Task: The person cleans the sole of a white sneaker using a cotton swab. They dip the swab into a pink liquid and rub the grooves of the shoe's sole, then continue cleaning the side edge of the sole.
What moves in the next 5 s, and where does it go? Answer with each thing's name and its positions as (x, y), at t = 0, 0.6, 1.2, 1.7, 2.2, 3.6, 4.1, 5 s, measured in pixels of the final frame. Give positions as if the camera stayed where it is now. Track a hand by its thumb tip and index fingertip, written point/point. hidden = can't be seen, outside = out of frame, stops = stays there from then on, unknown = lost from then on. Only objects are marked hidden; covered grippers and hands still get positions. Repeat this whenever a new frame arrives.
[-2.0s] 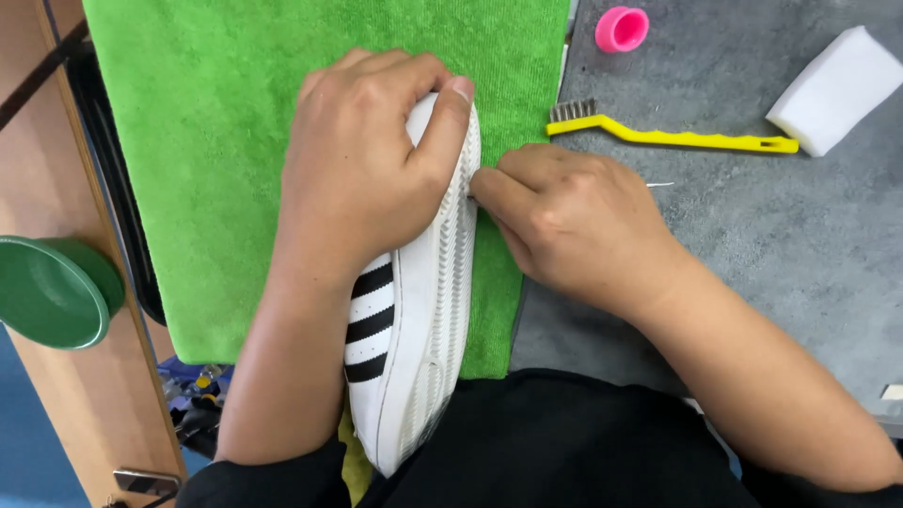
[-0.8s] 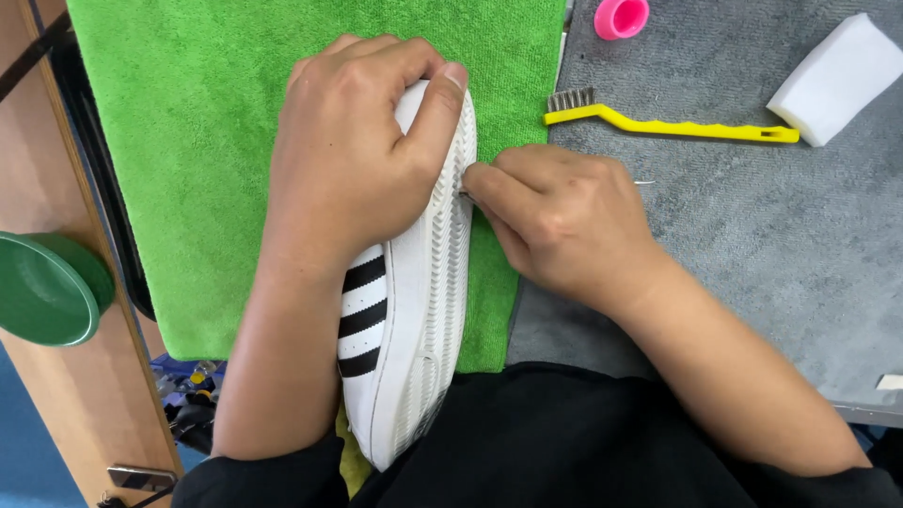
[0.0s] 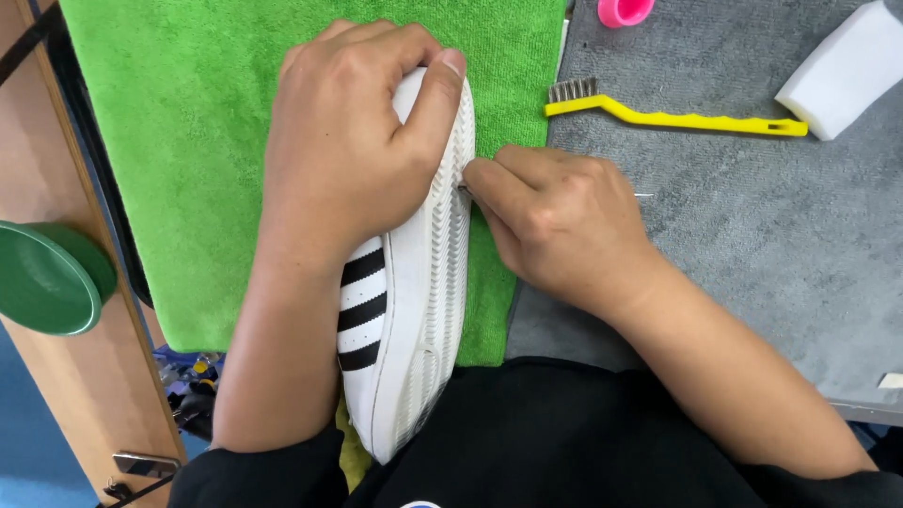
white cotton swab: (463, 186) (450, 203) (488, 174) (462, 194) (462, 187) (449, 214) (452, 208) (461, 193)
left hand: (452, 62)/(441, 95) (451, 60)/(437, 99) (449, 62)/(434, 98) (450, 63)/(436, 97) (451, 60)/(420, 109) (451, 64)/(433, 100) (448, 59)/(433, 94) (447, 64)/(430, 102)
right hand: (494, 184)/(501, 196) (482, 195)/(471, 196) (503, 185)/(500, 180) (489, 192)/(492, 195) (495, 191)/(502, 203) (465, 207)/(456, 203) (470, 212)/(457, 204) (476, 196)/(478, 204)

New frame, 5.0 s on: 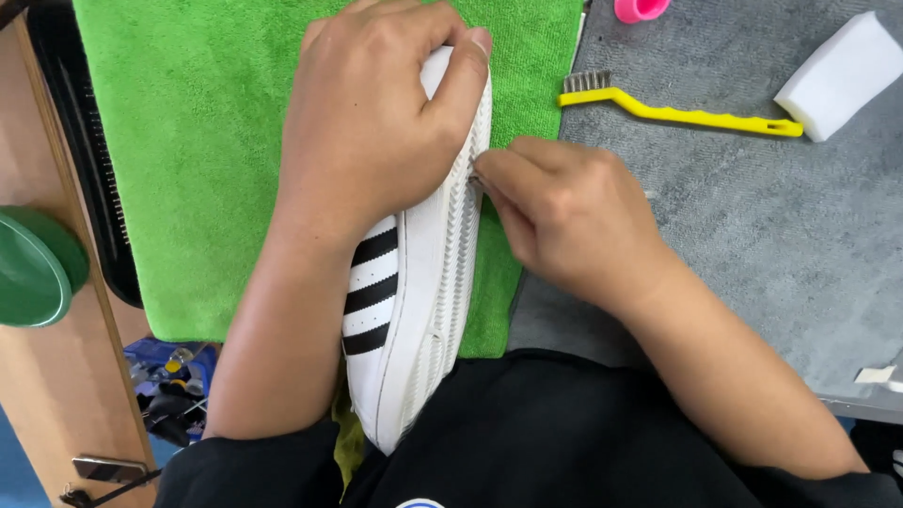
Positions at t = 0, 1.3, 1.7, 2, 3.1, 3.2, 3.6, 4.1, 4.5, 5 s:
white sneaker with black stripes: (423, 254) (428, 259) (429, 245) (430, 239) (445, 208) (444, 204) (433, 204) (437, 180) (429, 196) (438, 173)
white cotton swab: (476, 175) (477, 189) (507, 188) (485, 190) (473, 192) (473, 198) (470, 198) (474, 180) (474, 192) (475, 177)
left hand: (475, 39)/(452, 79) (476, 37)/(446, 87) (480, 34)/(463, 69) (478, 32)/(470, 62) (478, 36)/(481, 58) (480, 36)/(477, 61) (482, 35)/(478, 62) (477, 26)/(478, 54) stops
right hand: (490, 178)/(492, 187) (496, 187)/(508, 197) (514, 193)/(505, 183) (498, 197)/(491, 186) (503, 209)/(495, 204) (511, 223)/(504, 220) (517, 227)/(505, 224) (501, 188)/(489, 189) (512, 214)/(513, 218) (508, 187)/(493, 187)

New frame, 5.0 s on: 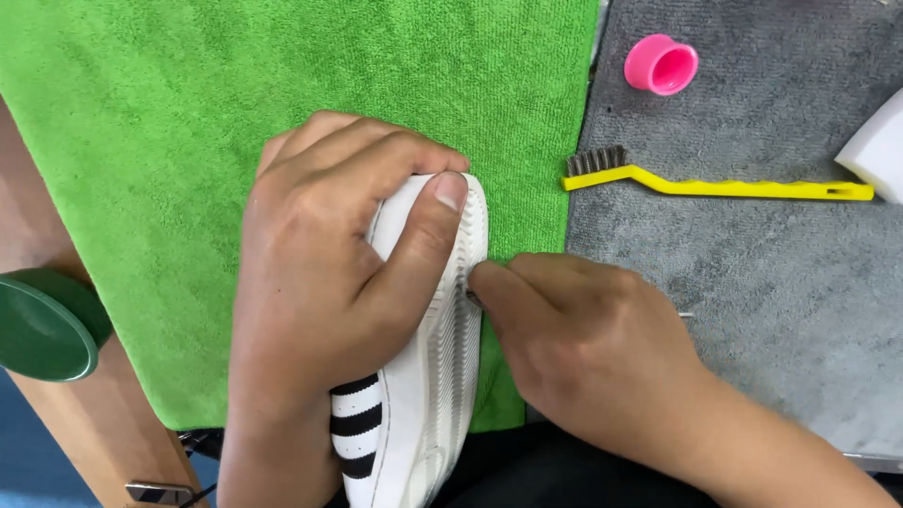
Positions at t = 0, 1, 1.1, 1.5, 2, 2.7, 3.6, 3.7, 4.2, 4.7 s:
white sneaker with black stripes: (418, 353) (417, 364) (415, 376) (417, 374) (412, 375) (392, 390) (418, 379) (420, 379) (410, 382) (395, 387)
white cotton swab: (471, 292) (468, 299) (462, 301) (496, 324) (464, 316) (435, 341) (510, 327) (504, 334) (458, 328) (475, 315)
left hand: (454, 179)/(463, 183) (460, 183)/(462, 190) (459, 187)/(463, 188) (452, 189)/(467, 187) (453, 190)/(464, 189) (441, 195)/(449, 204) (451, 194)/(464, 194) (449, 195)/(463, 193) (448, 201)/(464, 199) (450, 197)/(450, 208)
right hand: (510, 302)/(492, 305) (517, 327)/(508, 341) (514, 330)/(505, 338) (509, 333)/(498, 321) (505, 320)/(482, 323) (470, 340)/(456, 345) (512, 331)/(519, 313) (512, 330)/(512, 319) (509, 336)/(471, 326) (524, 334)/(509, 352)

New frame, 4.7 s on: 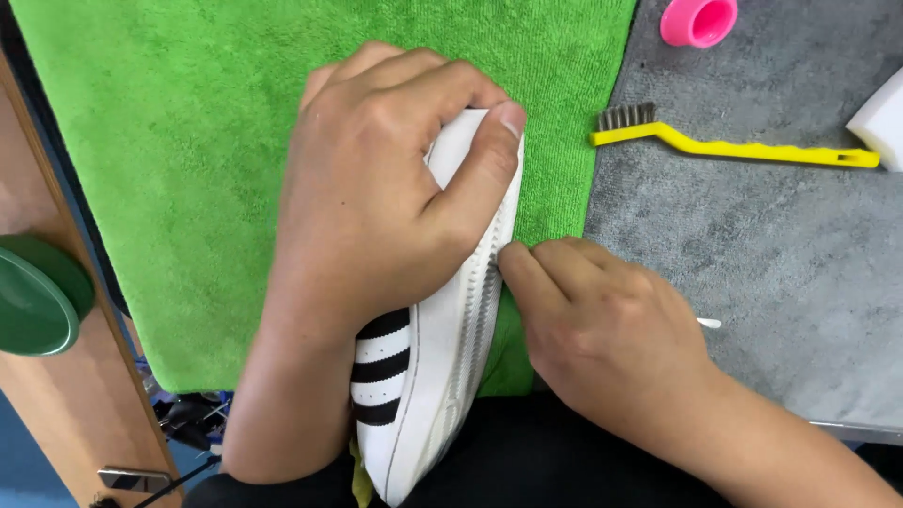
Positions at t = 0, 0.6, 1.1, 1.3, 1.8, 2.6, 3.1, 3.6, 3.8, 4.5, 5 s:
white cotton swab: (499, 264) (506, 275) (496, 261) (473, 288) (491, 261) (467, 278) (470, 291) (466, 290) (479, 283) (493, 258) (464, 281)
right hand: (547, 283)/(533, 298) (524, 272)/(517, 262) (519, 263)/(512, 260) (525, 281)/(496, 278) (506, 280)/(503, 284) (497, 285)/(481, 277) (491, 295)/(483, 288) (489, 295)/(482, 289) (500, 291)/(496, 284) (508, 283)/(503, 277) (487, 294)/(477, 288)

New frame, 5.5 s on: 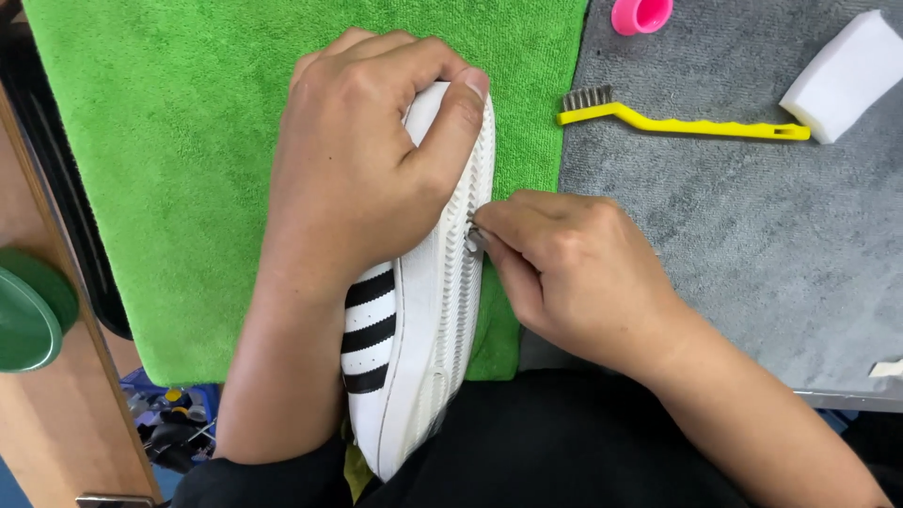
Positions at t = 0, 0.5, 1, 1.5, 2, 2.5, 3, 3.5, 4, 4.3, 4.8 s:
white sneaker with black stripes: (420, 282) (426, 277) (427, 279) (423, 277) (422, 274) (430, 266) (422, 279) (425, 272) (422, 275) (423, 282) (421, 286)
white cotton swab: (476, 236) (482, 241) (481, 243) (477, 244) (477, 249) (479, 243) (516, 236) (484, 239) (481, 245) (484, 242) (493, 249)
right hand: (488, 235)/(487, 239) (490, 244)/(491, 245) (489, 245)/(491, 245) (488, 248)/(498, 255) (493, 247)/(502, 252) (493, 240)/(501, 245) (534, 241)/(535, 241) (510, 252)/(516, 261) (498, 250)/(504, 251) (514, 251)/(517, 264) (508, 247)/(510, 245)

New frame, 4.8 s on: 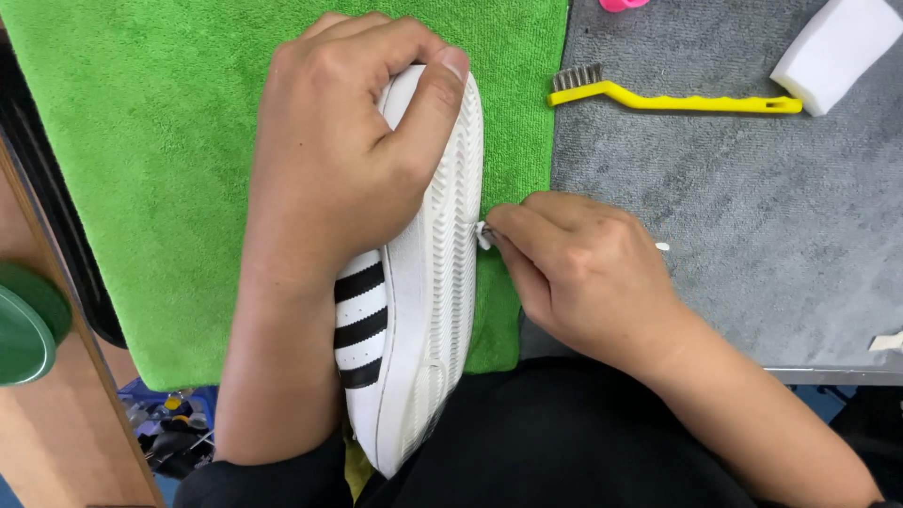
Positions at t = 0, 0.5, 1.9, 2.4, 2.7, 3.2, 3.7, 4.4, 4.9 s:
white sneaker with black stripes: (412, 272) (413, 271) (408, 274) (404, 277) (401, 280) (402, 279) (403, 279) (391, 242) (403, 226)
white cotton swab: (485, 234) (472, 241) (465, 228) (454, 252) (442, 256) (438, 252) (438, 250) (579, 210) (561, 213)
left hand: (458, 56)/(448, 90) (457, 60)/(451, 94) (453, 67)/(445, 96) (451, 65)/(437, 100) (449, 67)/(437, 102) (447, 70)/(432, 108) (450, 68)/(442, 103) (354, 62)/(419, 89) (373, 58)/(425, 85)
right hand: (500, 232)/(502, 230) (489, 238)/(497, 238) (480, 236)/(477, 235) (477, 248)/(476, 248) (468, 261)/(464, 257) (460, 252)/(446, 248) (478, 257)/(479, 268) (561, 196)/(580, 204) (562, 193)/(561, 186)

